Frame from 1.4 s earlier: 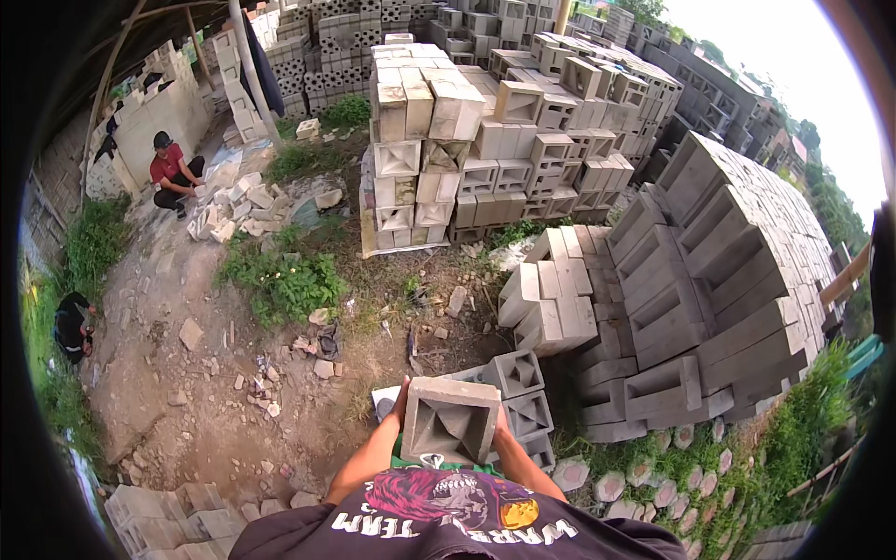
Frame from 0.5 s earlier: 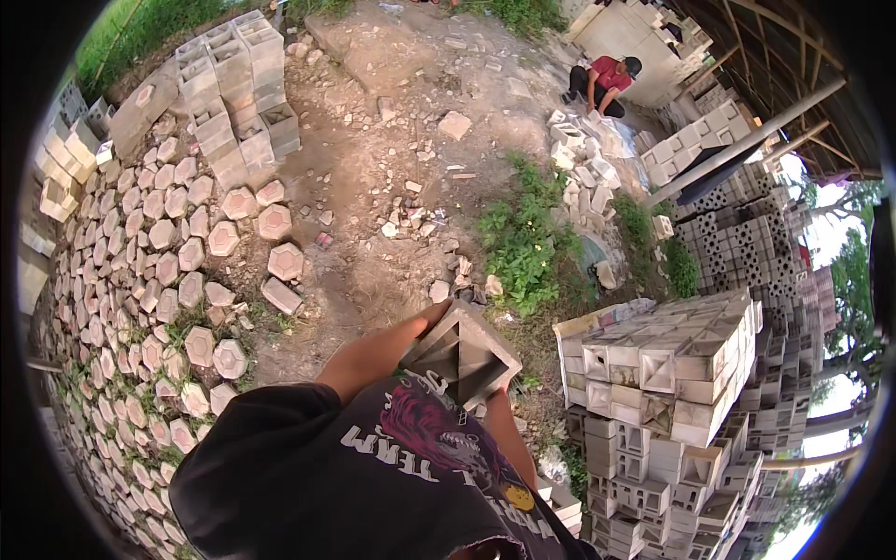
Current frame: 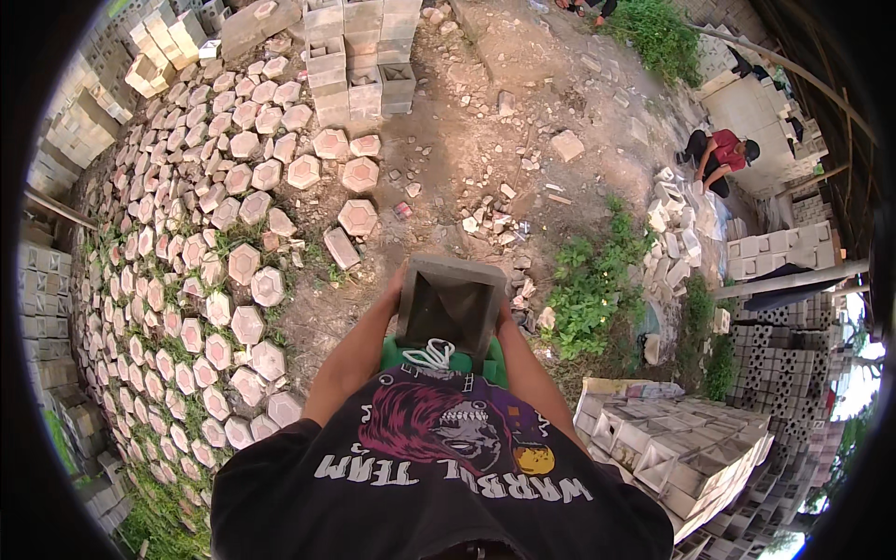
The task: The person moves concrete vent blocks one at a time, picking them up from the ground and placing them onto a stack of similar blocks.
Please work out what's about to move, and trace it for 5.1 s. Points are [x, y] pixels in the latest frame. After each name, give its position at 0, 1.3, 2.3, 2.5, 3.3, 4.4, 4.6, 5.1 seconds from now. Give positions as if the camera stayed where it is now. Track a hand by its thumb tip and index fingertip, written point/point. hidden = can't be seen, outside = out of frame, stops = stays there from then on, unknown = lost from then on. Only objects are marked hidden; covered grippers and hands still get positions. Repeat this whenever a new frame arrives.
gray concrete vent block with diagonal pattern: [449, 311] [449, 159] [388, 105] [377, 98] [340, 63] [317, 51] [314, 56] [322, 57]
left hand: [410, 258]/[428, 265] [407, 125]/[420, 138] [346, 88]/[361, 90] [336, 84]/[350, 87] [302, 61]/[320, 64] [299, 39]/[306, 52] [293, 52]/[301, 61] [296, 59]/[302, 68]
right hand: [496, 280]/[475, 277] [480, 135]/[465, 136] [410, 83]/[399, 87] [398, 73]/[387, 80] [353, 38]/[343, 52] [342, 43]/[332, 51] [340, 51]/[331, 59] [352, 46]/[345, 58]

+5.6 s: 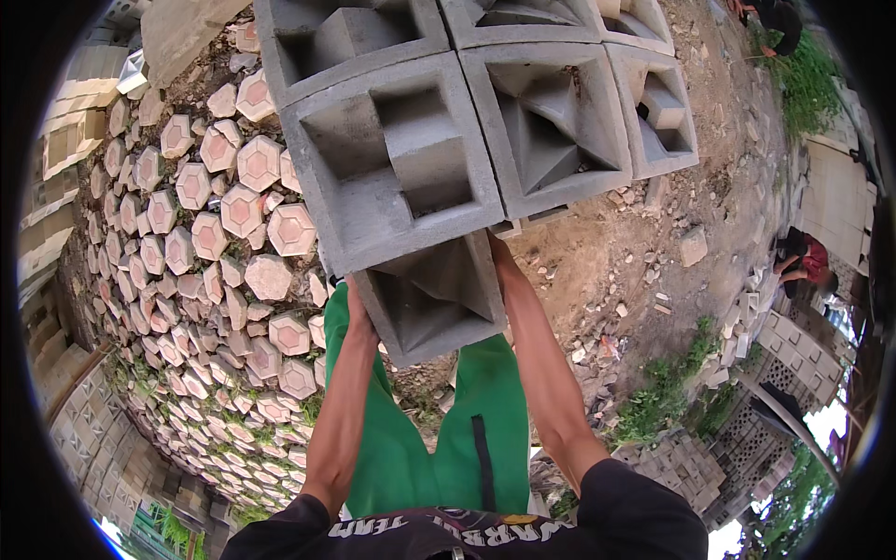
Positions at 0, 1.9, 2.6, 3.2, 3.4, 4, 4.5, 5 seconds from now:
left hand: [355, 265]/[383, 257] [424, 348]/[429, 328] [575, 483]/[565, 474] [571, 510]/[559, 505] [555, 517]/[547, 509] [552, 548]/[545, 543] [534, 554]/[532, 555] [526, 549]/[530, 546]
right hand: [479, 221]/[459, 232] [510, 436]/[498, 426] [523, 476]/[513, 466] [547, 510]/[539, 510] [544, 518]/[536, 517] [529, 533]/[527, 530] [513, 543]/[510, 541] [503, 542]/[500, 538]

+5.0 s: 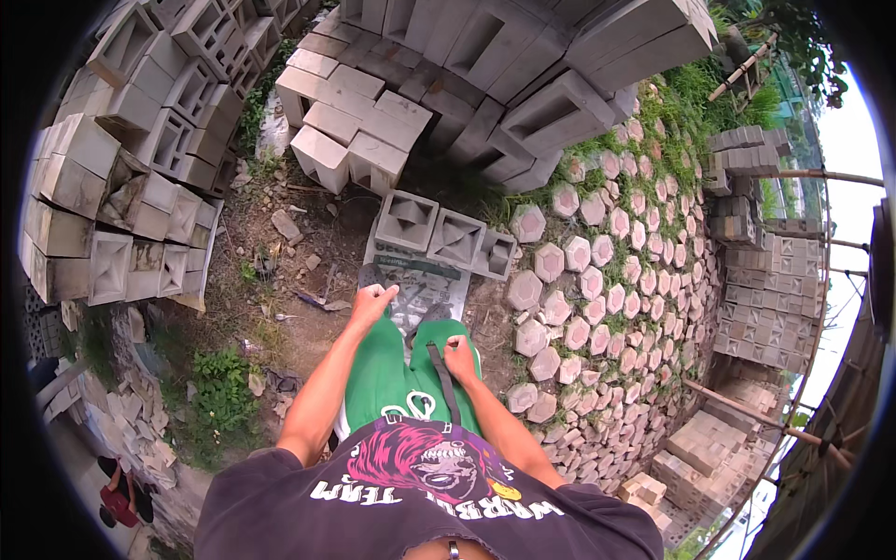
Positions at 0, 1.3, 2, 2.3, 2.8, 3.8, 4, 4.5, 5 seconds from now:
gray concrete vent block with stepped pattern: [407, 220] [397, 229] [436, 313] [433, 321] [397, 340] [333, 472] [326, 483] [361, 517] [434, 545]
left hand: [394, 290]/[386, 303] [380, 246]/[385, 236] [364, 308]/[389, 290] [355, 308]/[379, 291] [330, 343]/[350, 322] [351, 509]/[335, 494] [349, 517]/[333, 504] [398, 535]/[380, 532] [465, 552]/[449, 551]
right hand: [450, 343]/[451, 341] [423, 210]/[411, 198] [464, 238]/[450, 260] [453, 247]/[427, 269] [382, 280]/[373, 303] [292, 472]/[307, 476] [289, 483]/[304, 487] [338, 526]/[350, 522] [411, 559]/[422, 556]

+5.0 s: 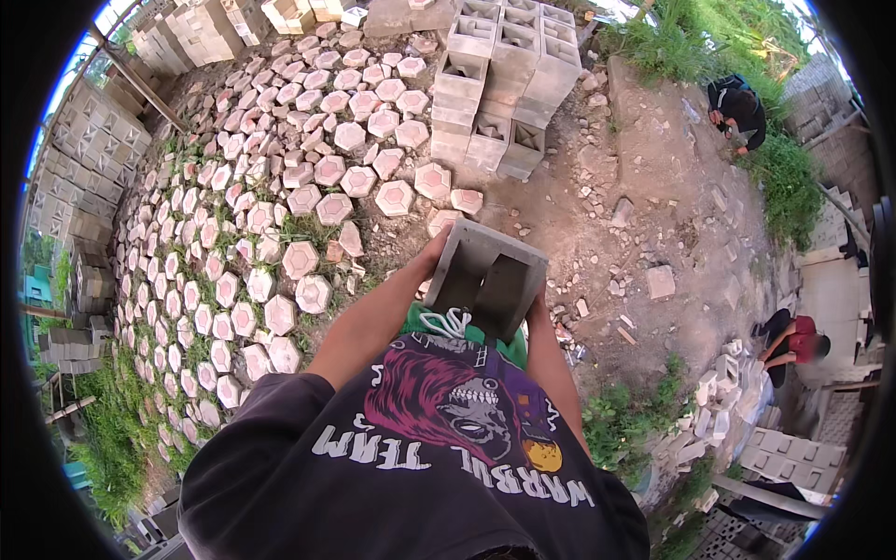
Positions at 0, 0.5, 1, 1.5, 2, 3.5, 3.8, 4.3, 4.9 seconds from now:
gray concrete vent block with stepped pattern: [486, 280] [459, 171] [459, 84] [479, 53] [459, 48] [480, 44] [476, 50] stops
left hand: [458, 223]/[480, 234] [414, 148]/[435, 153] [420, 83]/[438, 93] [473, 56]/[482, 69] [440, 69]/[443, 82] [441, 61]/[450, 78] [453, 76]/[447, 88] [454, 73]/[451, 78] [452, 78]/[445, 81]
right hand: [540, 263]/[521, 259] [501, 152]/[478, 159] unknown

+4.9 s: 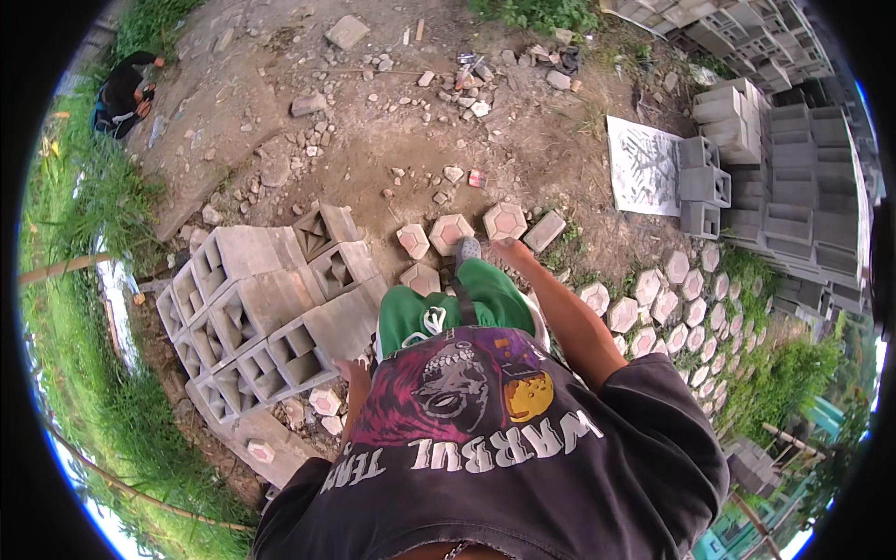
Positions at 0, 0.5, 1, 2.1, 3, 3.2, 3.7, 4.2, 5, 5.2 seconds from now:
gray concrete vent block with diagonal pattern: [710, 186] [710, 186] [710, 186] [710, 186] [710, 186] [712, 191] [710, 192] [775, 190] [751, 174] [740, 166]
left hand: [343, 352]/[350, 356] [418, 219]/[413, 224] [612, 114]/[602, 118] [728, 151]/[725, 146] [720, 169]/[711, 163] [721, 177]/[710, 170] [717, 179]/[712, 175] [782, 164]/[770, 167] [772, 185]/[763, 192] [763, 184]/[753, 186]
right hand: [493, 241]/[499, 245] [544, 246]/[540, 258] [624, 202]/[618, 211] [709, 173]/[700, 178] [716, 201]/[711, 212] [716, 199]/[711, 214] [717, 202]/[714, 211] [789, 216]/[776, 224] [761, 214]/[754, 199] [741, 200]/[738, 191]

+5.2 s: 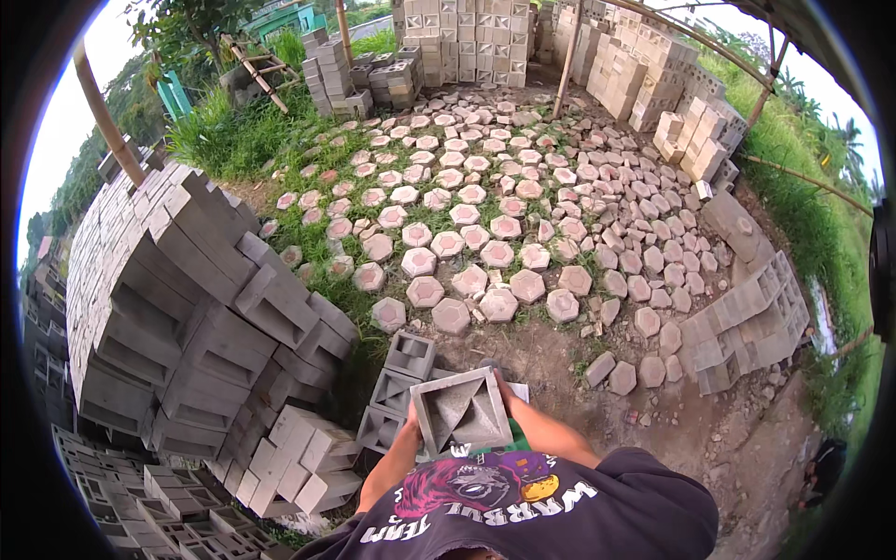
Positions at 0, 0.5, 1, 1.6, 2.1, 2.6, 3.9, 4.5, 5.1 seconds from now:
gray concrete vent block with diagonal pattern: [461, 413] [526, 425] [620, 412] [692, 397] [713, 423] [740, 434] [770, 379] [745, 376] [731, 356]
left hand: [427, 385]/[449, 384] [504, 388]/[519, 394] [609, 368]/[616, 382] [702, 364]/[697, 380] [726, 391]/[719, 407] [748, 407]/[739, 421] [756, 369]/[751, 380] [728, 378]/[726, 382] [715, 359]/[713, 363]
right hand: [497, 368]/[475, 381] [568, 398]/[544, 401] [651, 402]/[633, 396] [709, 414]/[702, 402] [723, 443]/[718, 431] [752, 445]/[745, 436] [769, 366]/[761, 372] [747, 364]/[741, 371] [734, 340]/[732, 343]

